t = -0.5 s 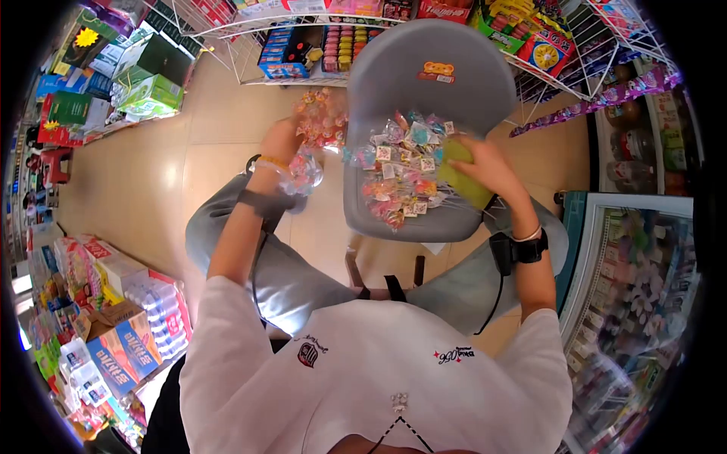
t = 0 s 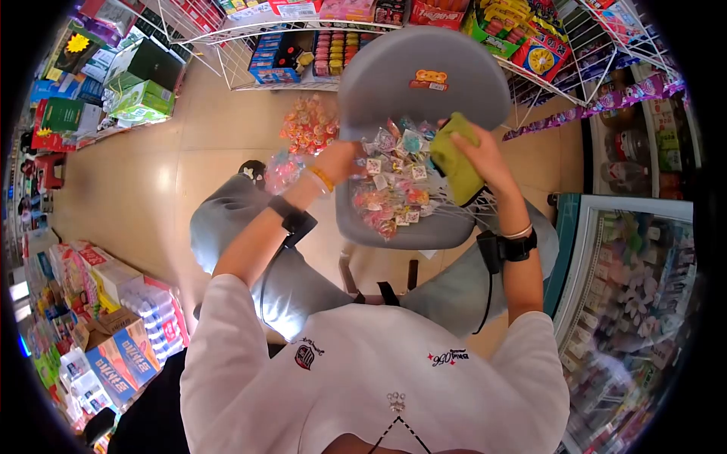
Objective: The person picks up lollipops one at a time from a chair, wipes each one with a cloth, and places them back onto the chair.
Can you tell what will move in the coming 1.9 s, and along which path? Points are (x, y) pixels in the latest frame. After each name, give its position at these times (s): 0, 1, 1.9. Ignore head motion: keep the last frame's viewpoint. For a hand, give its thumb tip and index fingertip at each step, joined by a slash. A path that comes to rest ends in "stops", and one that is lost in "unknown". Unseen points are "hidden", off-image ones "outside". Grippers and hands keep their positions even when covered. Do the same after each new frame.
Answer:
green cleaning cloth: (457, 159) (403, 163) (538, 148)
wrapped blue lollipop: hidden (381, 141) (334, 111)
left hand: (364, 169)/(360, 154) (393, 150)/(391, 135) (323, 122)/(329, 100)
right hand: (453, 132)/(445, 124) (406, 160)/(401, 122) (553, 133)/(544, 116)

